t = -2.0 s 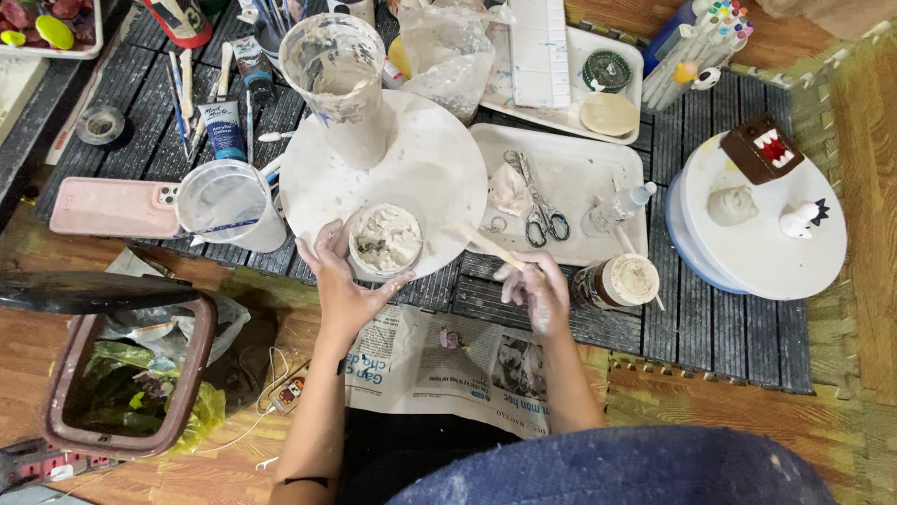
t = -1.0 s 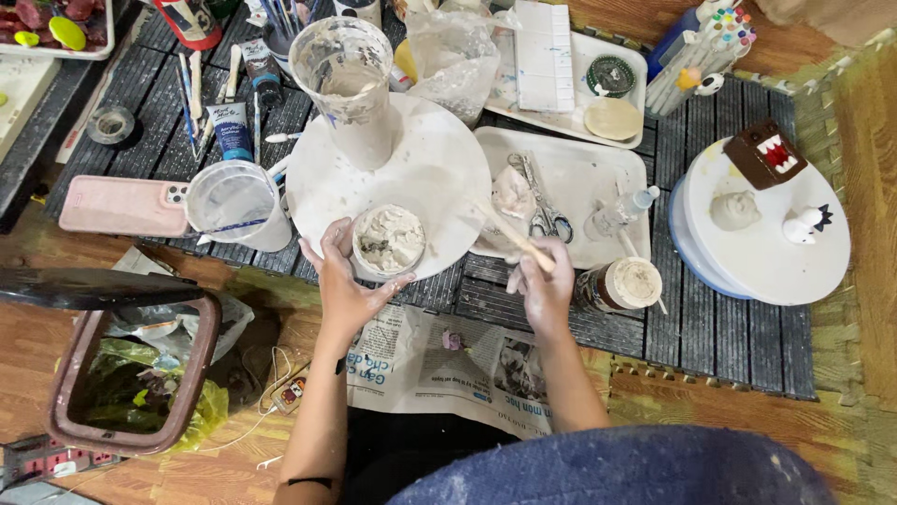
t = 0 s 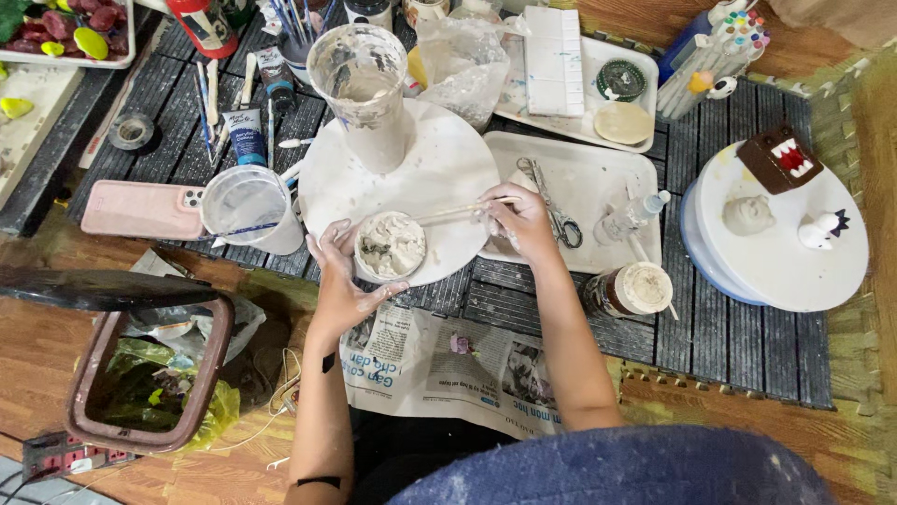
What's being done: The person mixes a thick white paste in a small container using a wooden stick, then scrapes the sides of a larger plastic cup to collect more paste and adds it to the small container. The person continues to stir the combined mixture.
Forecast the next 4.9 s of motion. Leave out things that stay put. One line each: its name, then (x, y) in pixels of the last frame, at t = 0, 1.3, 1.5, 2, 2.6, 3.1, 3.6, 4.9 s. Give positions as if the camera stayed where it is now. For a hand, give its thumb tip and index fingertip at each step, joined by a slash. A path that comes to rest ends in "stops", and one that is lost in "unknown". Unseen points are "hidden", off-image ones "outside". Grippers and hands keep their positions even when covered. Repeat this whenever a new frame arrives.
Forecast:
wooden mixing stick: (460, 212) (503, 253) (473, 225) (454, 275) (456, 284) (507, 251) (475, 235) (513, 282)
left hand: (406, 288)/(348, 222) (414, 290)/(354, 227) (415, 288)/(361, 226) (413, 285)/(350, 227) (419, 285)/(353, 228) (420, 285)/(357, 229) (433, 282)/(362, 230) (436, 287)/(364, 239)
right hand: (487, 204)/(482, 201) (506, 243)/(502, 242) (507, 228)/(501, 226) (498, 260)/(491, 263) (477, 313)/(484, 306) (555, 266)/(537, 262) (512, 259)/(499, 259) (555, 283)/(544, 276)

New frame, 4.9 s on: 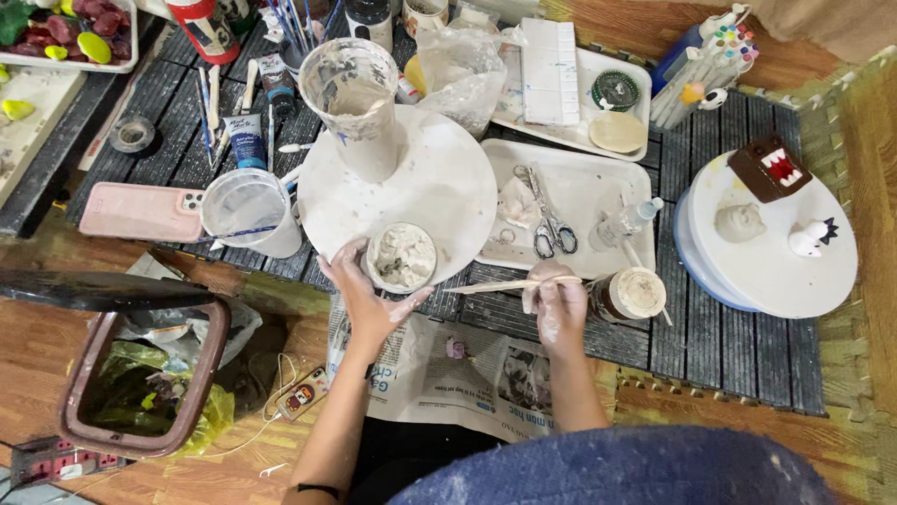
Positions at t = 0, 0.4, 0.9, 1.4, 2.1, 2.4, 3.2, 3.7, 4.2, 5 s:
small patterned container of white paste: (401, 258) (413, 271) (416, 270) (411, 271) (410, 276) (414, 277) (404, 276) (392, 272) (400, 271) (403, 274)
wooden mixing stick: (507, 285) (482, 265) (461, 260) (474, 268) (473, 298) (469, 299) (444, 283) (420, 285) (445, 265) (461, 286)
left hand: (432, 289)/(361, 241) (440, 304)/(385, 243) (428, 305)/(404, 240) (424, 302)/(391, 241) (425, 292)/(380, 261) (445, 291)/(379, 278) (431, 289)/(366, 263) (423, 292)/(358, 251) (424, 301)/(371, 244) (426, 307)/(375, 245)
right hand: (548, 285)/(537, 279) (504, 278)/(507, 276) (477, 288)/(479, 277) (503, 261)/(496, 263) (509, 290)/(492, 296) (502, 286)/(487, 296) (478, 299)/(474, 292) (452, 317)/(454, 309) (478, 280)/(472, 273) (482, 297)/(475, 293)

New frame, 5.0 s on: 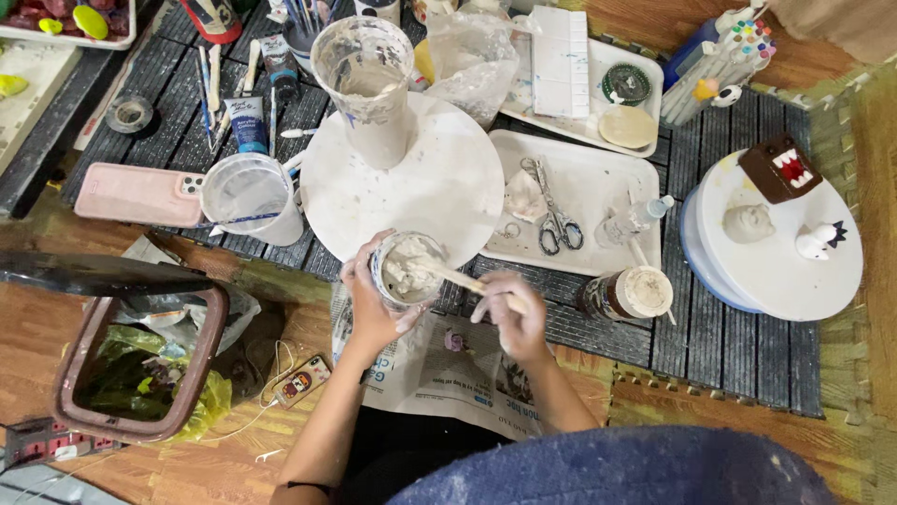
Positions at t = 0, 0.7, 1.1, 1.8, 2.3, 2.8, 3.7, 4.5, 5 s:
wooden mixing stick: (468, 283) (457, 291) (463, 258) (456, 289) (455, 293) (466, 273) (474, 276) (435, 275) (443, 273)
right hand: (490, 295)/(482, 291) (493, 290)/(480, 294) (498, 267)/(485, 263) (503, 288)/(490, 290) (491, 309)/(481, 304) (494, 303)/(493, 288) (505, 291)/(494, 283) (459, 309)/(453, 294) (466, 299)/(462, 283)

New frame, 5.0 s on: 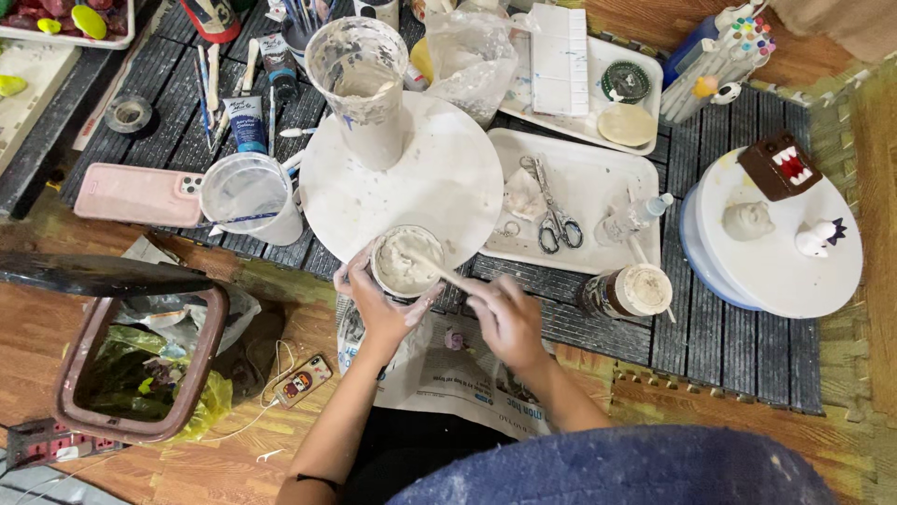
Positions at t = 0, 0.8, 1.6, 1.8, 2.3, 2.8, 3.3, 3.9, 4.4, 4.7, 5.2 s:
small patterned container of white paste: (408, 262) (409, 265) (404, 265) (459, 286) (498, 304) (499, 295) (494, 284) (452, 250) stops
wooden mixing stick: (443, 274) (442, 289) (522, 235) (516, 188) (510, 193) (504, 202) (516, 203) (485, 257) (470, 283) (490, 258) (485, 274)
left hand: (438, 287)/(371, 247) (438, 292)/(374, 249) (442, 288)/(380, 234) (498, 326)/(442, 249) (524, 352)/(478, 271) (530, 338)/(468, 263) (508, 330)/(480, 252) (476, 280)/(429, 218) (468, 288)/(419, 223) stops
right hand: (465, 299)/(461, 283) (476, 308)/(471, 294) (554, 263)/(538, 244) (535, 236)/(524, 219) (524, 242)/(499, 251) (524, 242)/(506, 249) (538, 244)/(522, 231) (517, 292)/(503, 283) (509, 298)/(493, 298) (516, 280)/(505, 279) (524, 284)/(507, 289)

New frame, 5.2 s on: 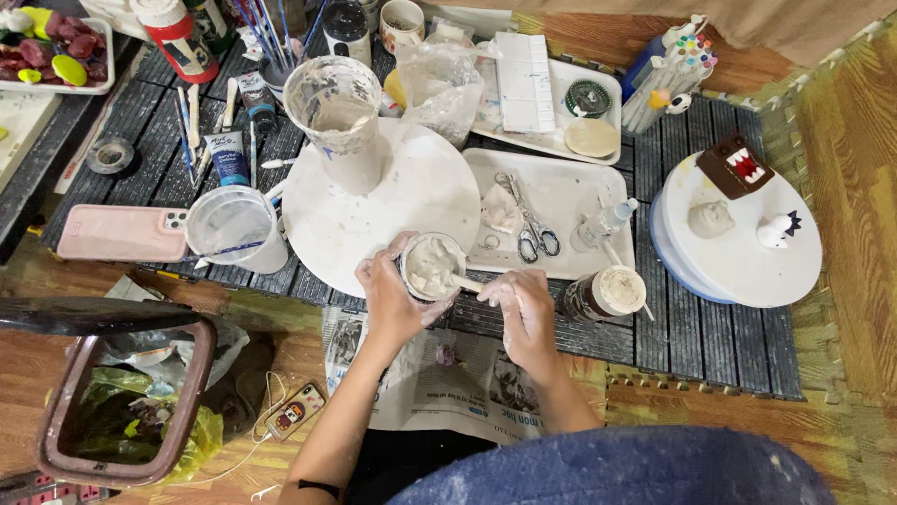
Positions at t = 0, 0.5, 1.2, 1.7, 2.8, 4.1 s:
small patterned container of white paste: (432, 267) (432, 264) (427, 263) (420, 263) (428, 272) (452, 205)
wooden mixing stick: (468, 283) (471, 281) (475, 256) (471, 255) (458, 260) (476, 220)
left hand: (453, 297)/(402, 240) (452, 294)/(399, 237) (453, 291)/(395, 237) (451, 290)/(395, 237) (447, 296)/(397, 239) (408, 250)/(351, 222)
right hand: (505, 291)/(490, 297) (511, 267)/(490, 281) (528, 238)/(512, 245) (501, 233)/(492, 239) (486, 245)/(485, 246) (480, 248)/(503, 214)

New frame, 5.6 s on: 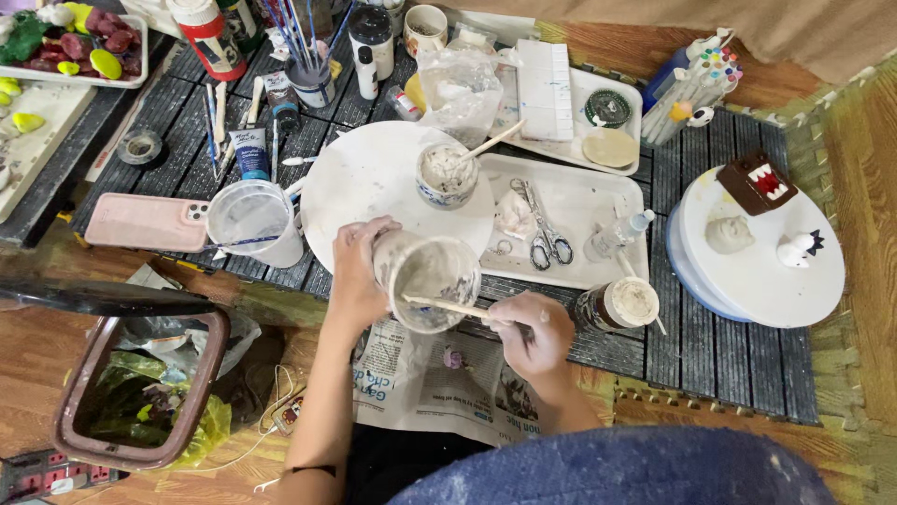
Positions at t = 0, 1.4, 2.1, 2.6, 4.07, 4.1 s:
tall paste-smeared plastic cup: (426, 278) (428, 270) (437, 256) (434, 253) (423, 282) (424, 279)
paste-coated wooden stick: (451, 306) (429, 289) (450, 242) (438, 245) (415, 277) (415, 275)
left hand: (418, 285)/(389, 225) (413, 258)/(382, 225) (416, 276)/(408, 230) (412, 276)/(406, 227) (432, 292)/(406, 237) (432, 293)/(404, 236)
right hand: (497, 314)/(501, 312) (459, 307)/(462, 299) (472, 263)/(459, 255) (448, 257)/(435, 242) (431, 295)/(418, 281) (431, 293)/(417, 280)

